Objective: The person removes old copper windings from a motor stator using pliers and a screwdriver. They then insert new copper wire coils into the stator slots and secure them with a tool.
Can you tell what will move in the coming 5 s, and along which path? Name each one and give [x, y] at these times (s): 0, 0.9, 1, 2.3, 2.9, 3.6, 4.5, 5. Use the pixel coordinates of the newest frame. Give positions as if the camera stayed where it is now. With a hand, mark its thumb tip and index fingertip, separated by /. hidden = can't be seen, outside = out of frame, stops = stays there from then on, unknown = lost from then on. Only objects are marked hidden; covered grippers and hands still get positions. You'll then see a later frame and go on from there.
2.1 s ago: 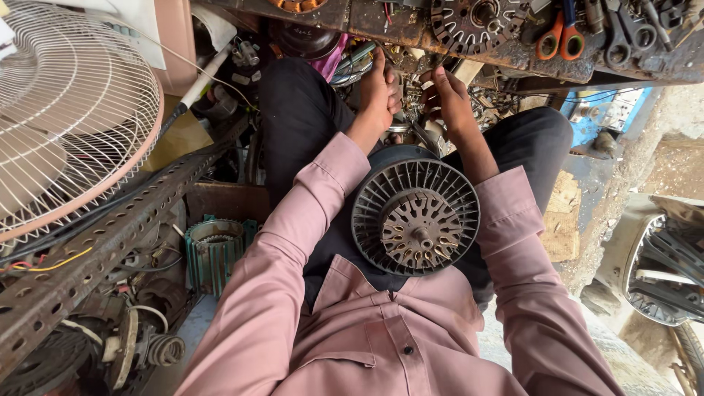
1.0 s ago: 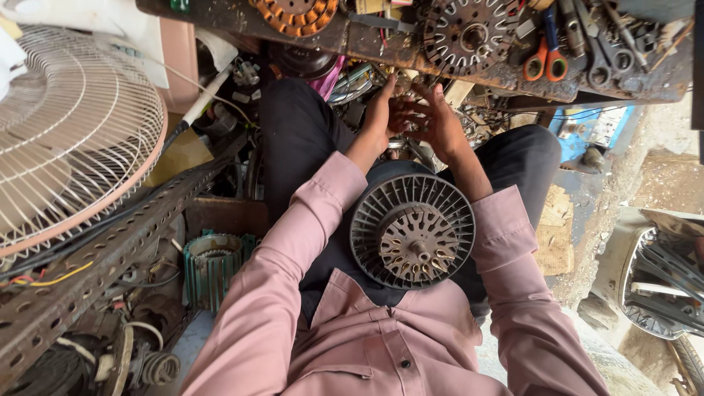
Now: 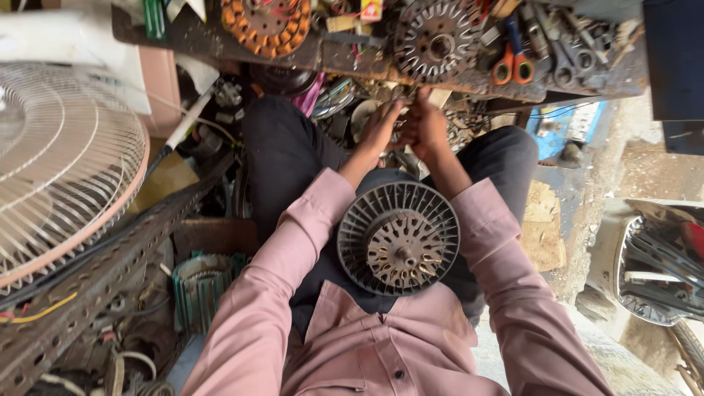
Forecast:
left hand: [402, 88]/[407, 92] [204, 111]/[221, 131] [208, 113]/[220, 126] [235, 133]/[244, 136] [242, 144]/[254, 146] [244, 142]/[258, 143] [223, 139]/[237, 137] [218, 110]/[225, 115]
right hand: [423, 70]/[417, 105] [456, 133]/[446, 136] [454, 124]/[444, 130] [194, 73]/[201, 84] [204, 78]/[203, 89] [216, 78]/[224, 93] [210, 83]/[215, 97] [223, 140]/[213, 123]

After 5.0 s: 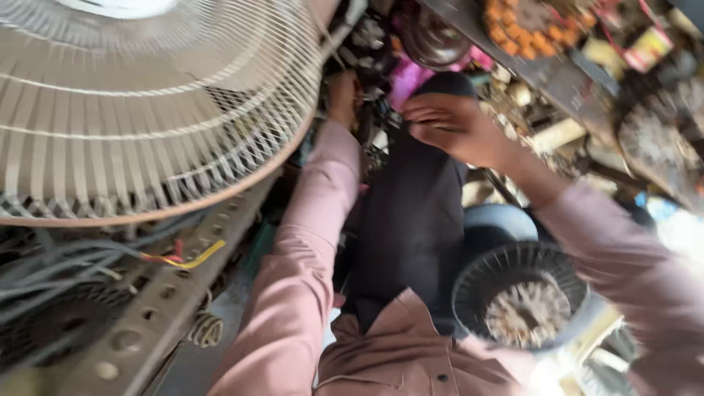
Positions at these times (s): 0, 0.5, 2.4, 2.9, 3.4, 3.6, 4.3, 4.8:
slotted steel stator with shaft: [527, 314] [527, 314] [603, 323] [556, 330] [562, 332] [539, 313] [530, 319] [539, 327]
blue-handled screwdriver: hidden hidden hidden hidden [610, 276] [607, 272] outside outside
right hand: [401, 124]/[393, 95] [658, 360]/[668, 325] unknown

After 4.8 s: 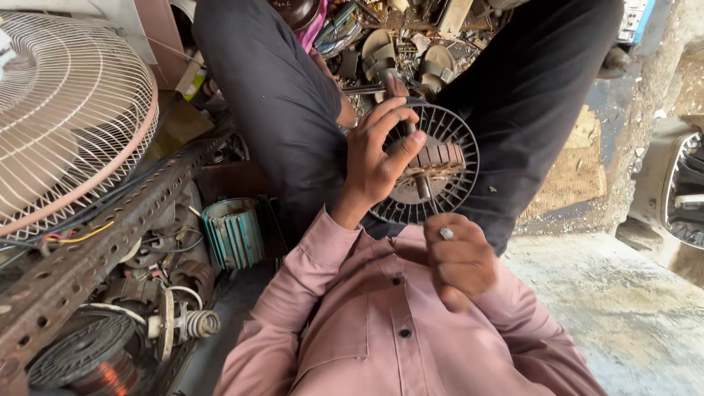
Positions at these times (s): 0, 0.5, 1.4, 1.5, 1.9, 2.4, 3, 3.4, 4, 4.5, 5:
blue-handled screwdriver: [433, 206] [437, 194] [426, 199] [426, 199] [431, 193] [449, 190] [448, 215] [442, 200] [424, 198] [440, 206] [440, 201]
right hand: [451, 296]/[457, 283] [469, 288]/[465, 275] [408, 289]/[425, 270] [408, 288]/[425, 269] [410, 275]/[423, 261] [487, 256]/[475, 252] [447, 311]/[449, 286] [432, 287]/[436, 264] [398, 275]/[420, 261] [438, 288]/[450, 274] [451, 275]/[453, 265]

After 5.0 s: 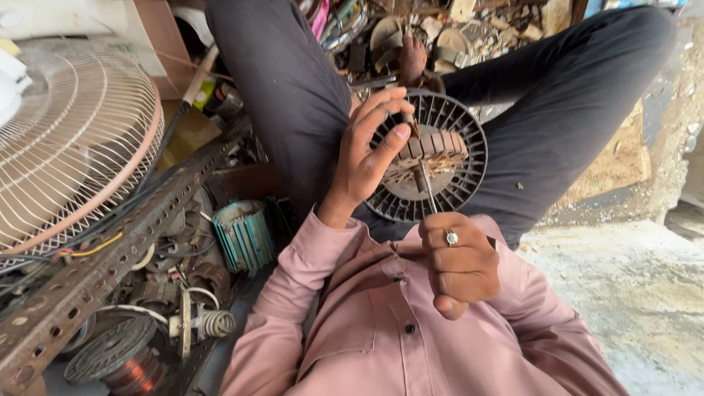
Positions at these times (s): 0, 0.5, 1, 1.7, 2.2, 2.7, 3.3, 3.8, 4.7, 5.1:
blue-handled screwdriver: [432, 204] [442, 206] [435, 196] [433, 191] [504, 195] [512, 175] [452, 203] [435, 200] [439, 183] [442, 207]
small piece of copper winding: [415, 128] [415, 127] [416, 127] [415, 126] [407, 105] hidden hidden hidden hidden hidden
left hand: [404, 128]/[408, 110] [403, 126]/[407, 111] [403, 127]/[407, 112] [407, 127]/[411, 108] [401, 85]/[402, 66] outside [436, 141]/[450, 110] [409, 139]/[421, 112] [397, 145]/[411, 122] [401, 155]/[410, 123]
right hand: [442, 285]/[450, 271] [462, 287]/[460, 274] [458, 276]/[464, 262] [455, 269]/[457, 260] [537, 304]/[507, 283] [534, 278]/[510, 262] [472, 302]/[476, 284] [432, 293]/[453, 273] [487, 257]/[471, 249] [433, 300]/[453, 282]

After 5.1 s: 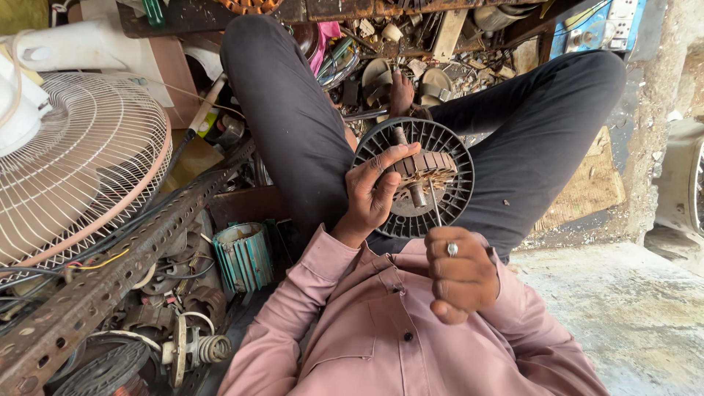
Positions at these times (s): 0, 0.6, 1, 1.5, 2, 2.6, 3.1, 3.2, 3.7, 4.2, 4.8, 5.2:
blue-handled screwdriver: [438, 217] [432, 212] [424, 212] [427, 211] [426, 212] [427, 212] [426, 214] [425, 215] [433, 211] stops
left hand: [398, 173]/[406, 144] [412, 180]/[396, 139] [413, 179]/[388, 132] stops
right hand: [434, 302]/[451, 287] [436, 296]/[448, 279] [418, 295]/[438, 280] [422, 293]/[437, 280] [434, 294]/[440, 279] [440, 290]/[438, 277] [436, 292]/[443, 280] [434, 293]/[443, 281] [470, 283]/[453, 273] [458, 289]/[446, 279] [461, 284]/[447, 274] [453, 285]/[446, 275]

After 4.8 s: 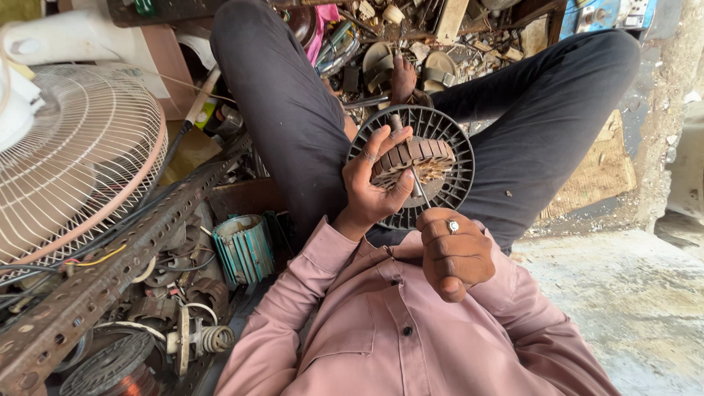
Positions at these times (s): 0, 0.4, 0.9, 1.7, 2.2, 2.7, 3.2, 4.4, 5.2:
blue-handled screwdriver: [427, 201] [431, 203] [423, 195] [422, 192] [423, 181] [420, 183] [423, 180] [437, 207] [429, 202]
small piece of copper winding: hidden hidden hidden hidden hidden [393, 77] outside hidden hidden
left hand: [408, 168]/[388, 124] [408, 166]/[388, 121] [401, 172]/[384, 122] [400, 172]/[387, 117] [382, 126]/[396, 86] [403, 110]/[408, 59] outside [401, 163]/[392, 122] [407, 165]/[389, 120]
right hand: [457, 280]/[445, 268] [449, 281]/[443, 269] [440, 264]/[440, 261] [452, 247]/[451, 245] [434, 240]/[443, 239] [427, 243]/[435, 241] [431, 244]/[437, 240] [452, 294]/[452, 276] [441, 288]/[446, 270]

